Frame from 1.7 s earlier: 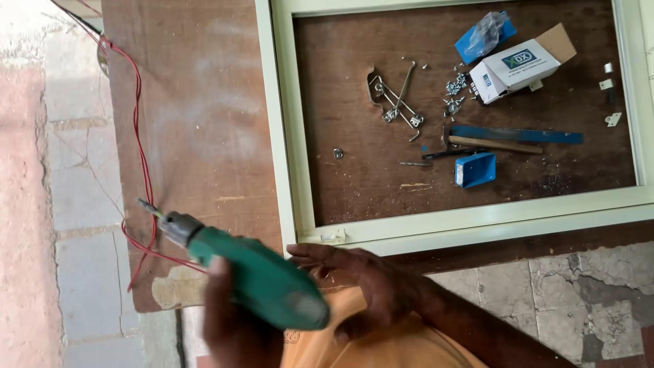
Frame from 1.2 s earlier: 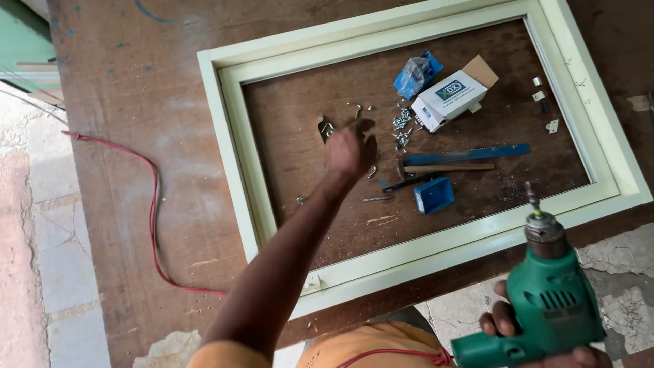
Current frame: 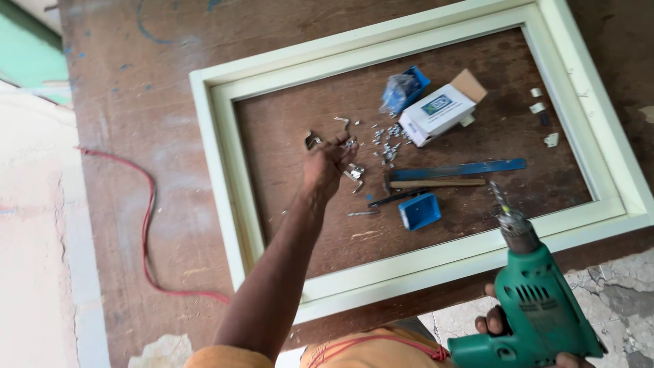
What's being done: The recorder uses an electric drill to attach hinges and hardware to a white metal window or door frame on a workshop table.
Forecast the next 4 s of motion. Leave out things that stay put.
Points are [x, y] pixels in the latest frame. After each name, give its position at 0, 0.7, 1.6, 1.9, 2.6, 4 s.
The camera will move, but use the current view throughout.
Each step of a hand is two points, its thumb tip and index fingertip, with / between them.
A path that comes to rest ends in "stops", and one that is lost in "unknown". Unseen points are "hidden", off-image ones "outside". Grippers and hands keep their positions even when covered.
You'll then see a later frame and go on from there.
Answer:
green electric drill: [536, 302] [378, 349] outside [377, 364] [380, 364] outside
metal stay rod with bent end: [345, 129] [256, 235] stops
small white hinge fitting: [294, 305] [294, 305] [294, 305] [295, 316] stops
left hand: [341, 147]/[346, 136] [227, 284]/[237, 275] [239, 309]/[257, 298] [272, 329]/[267, 330] [273, 328]/[267, 330] outside/[269, 328]
right hand: [554, 348]/[500, 285] outside/[386, 323] outside/[371, 351] outside/[387, 339] outside/[390, 338] outside/[391, 356]

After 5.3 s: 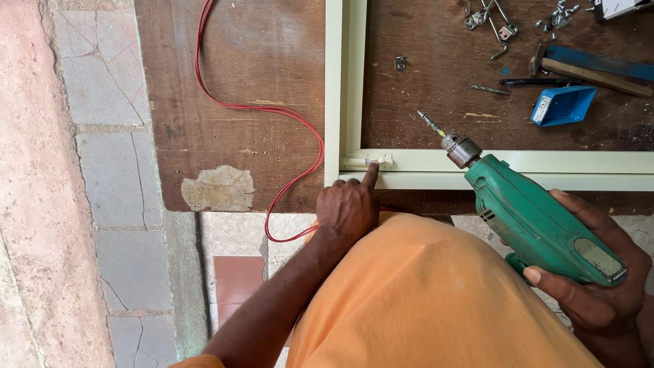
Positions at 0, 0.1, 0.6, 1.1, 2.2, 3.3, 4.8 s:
green electric drill: [535, 219] [534, 219] [537, 219] [520, 218] [520, 216] [503, 212] [441, 184]
left hand: [370, 198]/[371, 161] [369, 198]/[370, 163] [371, 199]/[370, 163] [357, 196]/[352, 161] [353, 191]/[346, 170] [355, 197]/[358, 163] [356, 192]/[361, 162]
right hand: [536, 270]/[552, 197] [538, 269]/[554, 197] [530, 266]/[549, 206] [524, 267]/[540, 198] [524, 265]/[542, 197] [512, 262]/[526, 191] [459, 228]/[440, 155]

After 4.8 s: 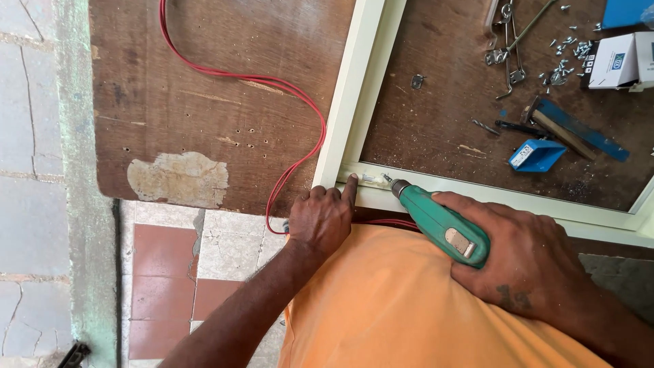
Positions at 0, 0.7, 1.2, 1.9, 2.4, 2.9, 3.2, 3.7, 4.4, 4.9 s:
green electric drill: [439, 222] [435, 217] [434, 211] [447, 208] [485, 231] [484, 247] [442, 231] [440, 225] [504, 230] [504, 231]
small white hinge fitting: [371, 179] [371, 179] [371, 179] [371, 179] [371, 179] [371, 179] [363, 173] [359, 172] [387, 173] [382, 172]
left hand: [340, 206]/[348, 174] [340, 204]/[350, 173] [338, 204]/[349, 172] [338, 200]/[349, 169] [345, 201]/[348, 166] [349, 210]/[354, 174] [344, 206]/[357, 169] [346, 203]/[359, 167] [376, 179]/[374, 173] [373, 175]/[366, 171]
right hand: [451, 270]/[442, 193] [451, 265]/[438, 189] [451, 253]/[443, 185] [462, 255]/[456, 184] [485, 279]/[502, 209] [485, 299]/[499, 226] [446, 274]/[450, 203] [442, 270]/[450, 202] [497, 279]/[523, 212] [495, 283]/[525, 220]

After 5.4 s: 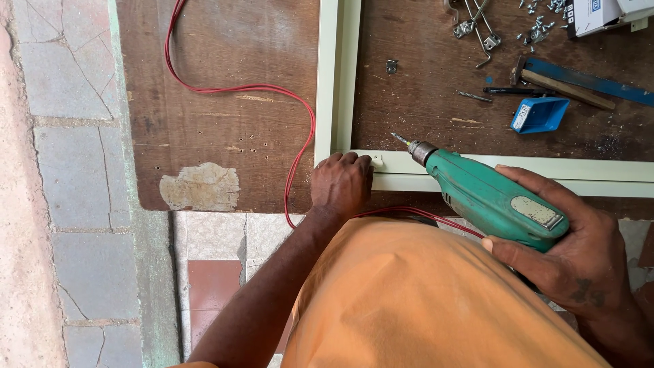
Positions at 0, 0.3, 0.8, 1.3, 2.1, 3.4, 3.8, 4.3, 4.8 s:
green electric drill: [488, 196] [497, 205] [487, 202] [480, 206] [471, 203] [472, 201] [472, 199] [471, 200] [460, 203]
left hand: [365, 170]/[362, 166] [357, 200]/[348, 175] [338, 195]/[336, 174] [349, 208]/[344, 165] [344, 206]/[344, 162] [345, 206]/[340, 172] [368, 210]/[360, 173] [372, 209]/[365, 171] [356, 206]/[346, 167]
right hand: [489, 247]/[506, 177] [492, 264]/[489, 213] [487, 255]/[501, 185] [484, 258]/[495, 185] [477, 257]/[485, 183] [479, 253]/[488, 180] [479, 252]/[486, 179] [477, 254]/[484, 181] [467, 252]/[474, 180]

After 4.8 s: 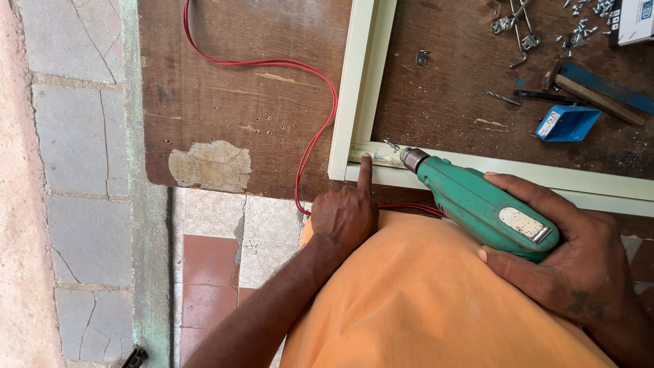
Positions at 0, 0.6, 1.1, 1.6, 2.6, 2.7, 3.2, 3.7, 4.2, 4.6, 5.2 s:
green electric drill: [480, 204] [427, 194] [410, 187] [392, 187] [382, 184] [379, 186] [379, 181] [375, 177] [454, 169] [517, 228] [480, 227]
left hand: [367, 197]/[360, 156] [355, 197]/[351, 157] [357, 194]/[351, 156] [357, 194]/[350, 156] [361, 200]/[352, 162] [359, 200]/[352, 162] [358, 199]/[348, 160] [357, 200]/[350, 160] [351, 199]/[350, 160] [340, 210]/[333, 195] [347, 175]/[334, 169]
right hand: [483, 255]/[498, 182] [442, 240]/[436, 168] [427, 229]/[416, 159] [410, 225]/[396, 154] [401, 228]/[381, 148] [395, 226]/[376, 148] [395, 224]/[386, 151] [387, 215]/[376, 145] [467, 223]/[459, 141] [514, 269]/[529, 212] [480, 264]/[495, 207]

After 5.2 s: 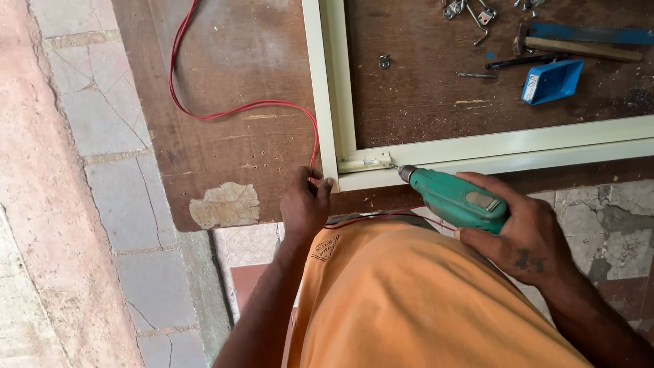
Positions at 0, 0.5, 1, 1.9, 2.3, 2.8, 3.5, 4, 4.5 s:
green electric drill: [455, 198] [440, 187] [452, 185] [438, 233] [439, 234] [447, 227] [440, 207] [431, 198] [423, 195]
left hand: [330, 181]/[317, 179] [331, 183]/[320, 187] [324, 182]/[315, 185] [322, 164]/[327, 164] [321, 170]/[323, 152] [327, 169]/[329, 146] [347, 160]/[350, 164] [349, 159]/[351, 164] [365, 193]/[349, 167]
right hand: [462, 234]/[465, 176] [452, 221]/[453, 160] [456, 226]/[467, 165] [447, 282]/[451, 211] [447, 281]/[453, 211] [449, 278]/[461, 209] [442, 245]/[451, 183] [437, 234]/[441, 175] [428, 233]/[431, 169]

